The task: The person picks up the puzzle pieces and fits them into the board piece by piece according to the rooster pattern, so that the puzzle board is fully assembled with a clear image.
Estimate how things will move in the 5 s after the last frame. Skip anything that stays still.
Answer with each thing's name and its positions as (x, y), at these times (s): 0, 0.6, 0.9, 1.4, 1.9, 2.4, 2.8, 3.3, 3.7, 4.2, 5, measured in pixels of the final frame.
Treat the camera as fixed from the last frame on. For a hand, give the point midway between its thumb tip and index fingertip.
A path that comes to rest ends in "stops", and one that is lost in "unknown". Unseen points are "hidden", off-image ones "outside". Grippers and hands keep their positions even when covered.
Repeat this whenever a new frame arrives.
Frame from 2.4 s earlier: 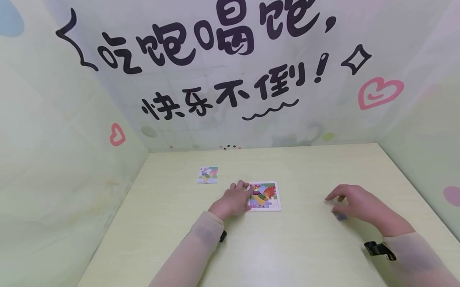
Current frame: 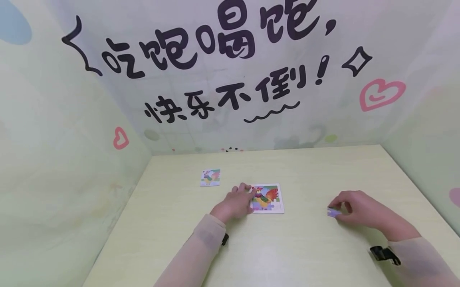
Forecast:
small purple puzzle piece: (333, 212) (319, 209) (312, 208) (304, 206) (298, 205) (294, 203) (289, 203) (283, 203) (279, 204) (276, 205) (274, 205)
right hand: (334, 215) (320, 211) (313, 209) (306, 208) (300, 207) (296, 205) (292, 204) (287, 205) (282, 207) (279, 208) (277, 208)

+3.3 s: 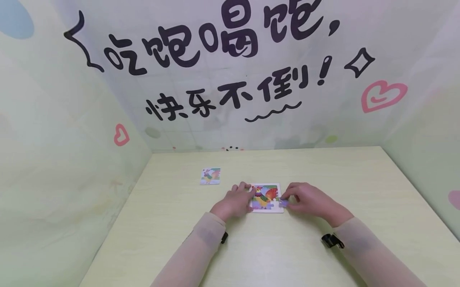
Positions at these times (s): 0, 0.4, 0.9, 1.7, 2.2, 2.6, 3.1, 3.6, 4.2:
small purple puzzle piece: (283, 203) (279, 204) (276, 205) stops
right hand: (286, 205) (281, 207) stops

